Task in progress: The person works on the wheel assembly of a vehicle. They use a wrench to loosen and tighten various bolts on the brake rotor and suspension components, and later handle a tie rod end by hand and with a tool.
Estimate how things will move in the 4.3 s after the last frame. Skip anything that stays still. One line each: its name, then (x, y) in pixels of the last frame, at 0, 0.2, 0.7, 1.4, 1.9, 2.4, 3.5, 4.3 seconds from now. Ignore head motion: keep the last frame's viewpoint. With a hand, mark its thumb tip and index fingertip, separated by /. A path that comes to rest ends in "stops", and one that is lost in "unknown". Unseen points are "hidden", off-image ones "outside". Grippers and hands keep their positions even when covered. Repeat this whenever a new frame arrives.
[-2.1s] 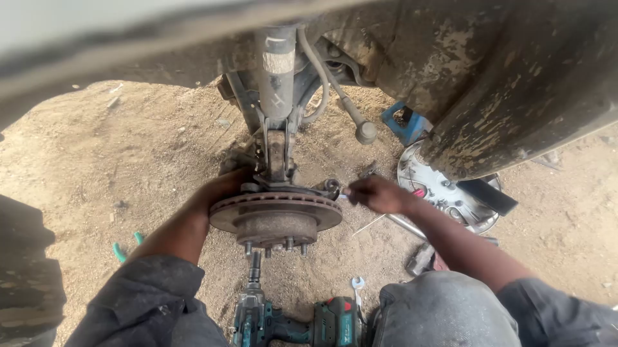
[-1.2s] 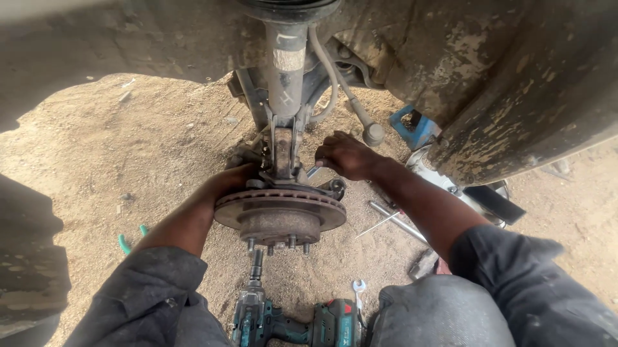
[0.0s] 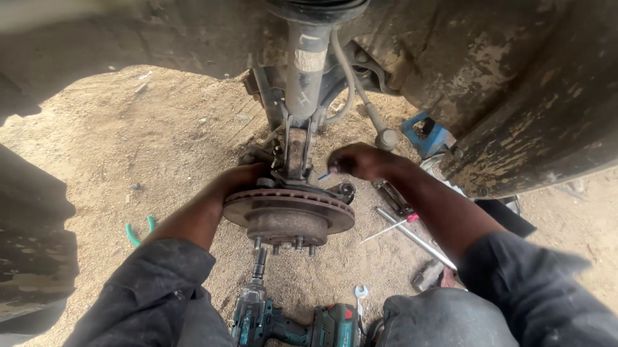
silver combination wrench: (325, 175) (317, 163) (319, 163) (321, 173) (344, 190) (350, 199) (326, 181) (358, 203)
right hand: (332, 170)/(329, 171) (322, 159)/(319, 157) (319, 158)/(318, 157) (330, 168)/(332, 169) (355, 195)/(349, 200) (355, 203)/(352, 205) (334, 177)/(342, 181) (358, 207)/(352, 208)

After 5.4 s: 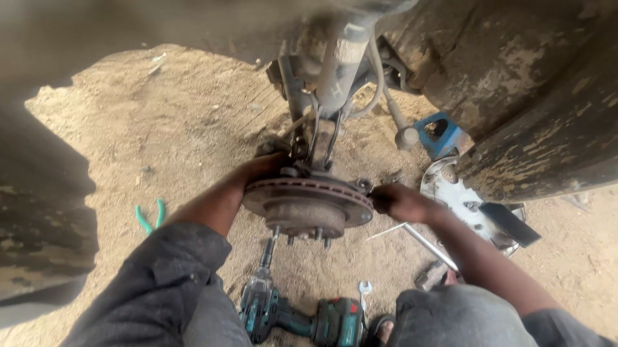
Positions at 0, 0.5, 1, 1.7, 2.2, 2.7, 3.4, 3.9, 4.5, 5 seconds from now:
silver combination wrench: hidden hidden (353, 172) (347, 169) (358, 178) (341, 155) (353, 166) (363, 177) (376, 190) (364, 180)
left hand: (292, 156)/(294, 160) (290, 152)/(292, 151) (291, 153)/(295, 153) (292, 155)/(297, 157) (298, 153)/(303, 157) (294, 149)/(296, 155) (300, 153)/(305, 156) (294, 157)/(300, 155) stops
right hand: (376, 209)/(365, 203) (368, 187)/(373, 194) (357, 172)/(358, 174) (350, 164)/(353, 166) (367, 175)/(369, 180) (342, 152)/(350, 151) (356, 166)/(363, 170) (375, 183)/(363, 183) (380, 192)/(374, 193) (367, 182)/(364, 185)

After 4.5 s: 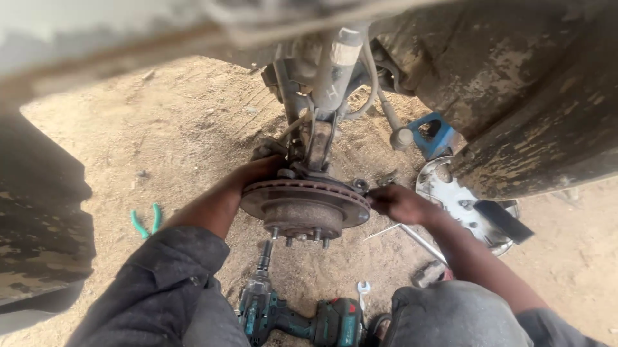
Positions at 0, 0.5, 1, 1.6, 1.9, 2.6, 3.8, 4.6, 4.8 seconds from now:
silver combination wrench: (369, 199) (357, 189) (345, 179) (346, 175) (369, 200) hidden hidden (332, 160) (334, 170)
right hand: (373, 201)/(368, 201) (361, 190)/(357, 192) (353, 174)/(355, 177) (352, 176)/(351, 170) (372, 204)/(366, 203) (362, 200)/(356, 197) (352, 190)/(343, 181) (338, 159)/(332, 155) (340, 176)/(335, 163)

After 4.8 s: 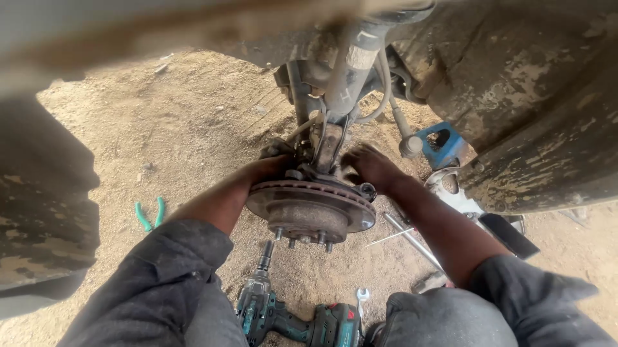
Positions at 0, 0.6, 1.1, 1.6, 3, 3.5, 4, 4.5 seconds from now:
silver combination wrench: (339, 170) (345, 166) (356, 184) hidden hidden (391, 218) (402, 246) (390, 223)
left hand: (295, 158)/(296, 163) (295, 157)/(301, 161) (297, 161)/(302, 164) (292, 159)/(295, 160) (295, 155)/(299, 158) (279, 157)/(276, 151) (295, 160)/(299, 164) (294, 159)/(299, 162)
right hand: (345, 176)/(339, 163) (351, 171)/(342, 167) (369, 192)/(352, 188) (376, 212)/(368, 206) (362, 187)/(347, 179) (400, 235)/(401, 222) (405, 267)/(403, 261) (407, 241)/(404, 246)

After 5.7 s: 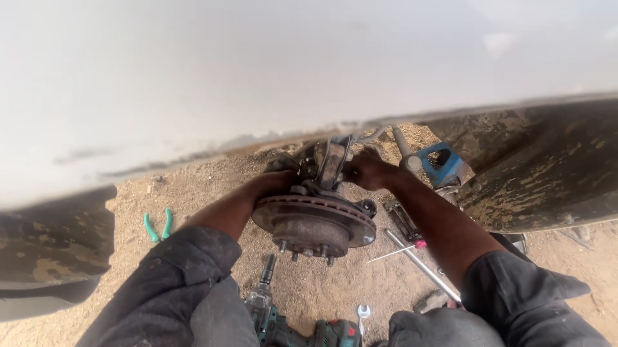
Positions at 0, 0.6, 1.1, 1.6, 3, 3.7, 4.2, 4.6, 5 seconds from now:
silver combination wrench: (343, 176) (364, 199) (381, 218) hidden (348, 180) (387, 222) (338, 175) (380, 209) (364, 196)
right hand: (342, 178)/(346, 181) (368, 206)/(359, 207) (373, 213)/(370, 212) (350, 186)/(352, 192) (351, 170)/(353, 173) (365, 208)/(361, 214) (342, 179)/(344, 180) (364, 205)/(356, 210) (349, 189)/(345, 190)

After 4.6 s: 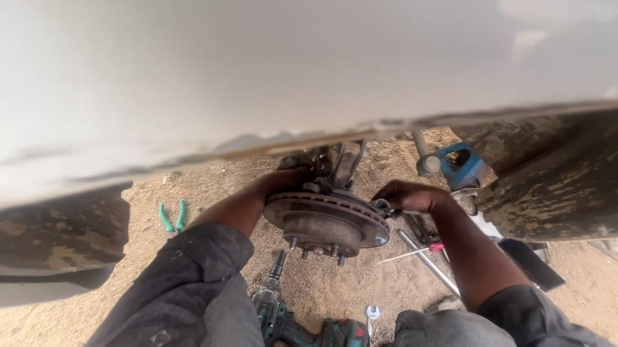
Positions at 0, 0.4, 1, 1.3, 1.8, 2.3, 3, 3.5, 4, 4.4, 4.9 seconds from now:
silver combination wrench: (394, 211) (378, 197) (354, 177) (361, 181) hidden hidden hidden hidden hidden (368, 198) (379, 221)
rusty brake rotor and hub assembly: (325, 223) (324, 222) (324, 223) (324, 223) (333, 224) (329, 223) (333, 230) (331, 221) (327, 221) (326, 225) (307, 206)
left hand: (313, 168)/(318, 171) (310, 166)/(316, 167) (312, 169)/(316, 170) (313, 173)/(315, 176) (289, 135)/(294, 139) (293, 133)/(296, 138) (297, 141)/(301, 146) (316, 166)/(321, 171) (315, 166)/(319, 170) (317, 170)/(320, 174) (290, 161)/(291, 167)
right hand: (377, 206)/(369, 211) (363, 189)/(359, 190) (356, 178)/(356, 179) (360, 180)/(360, 182) (387, 206)/(380, 211) (359, 175)/(359, 177) (384, 175)/(383, 177) (365, 175)/(362, 173) (360, 176)/(361, 174) (372, 187)/(382, 196) (388, 224)/(401, 233)

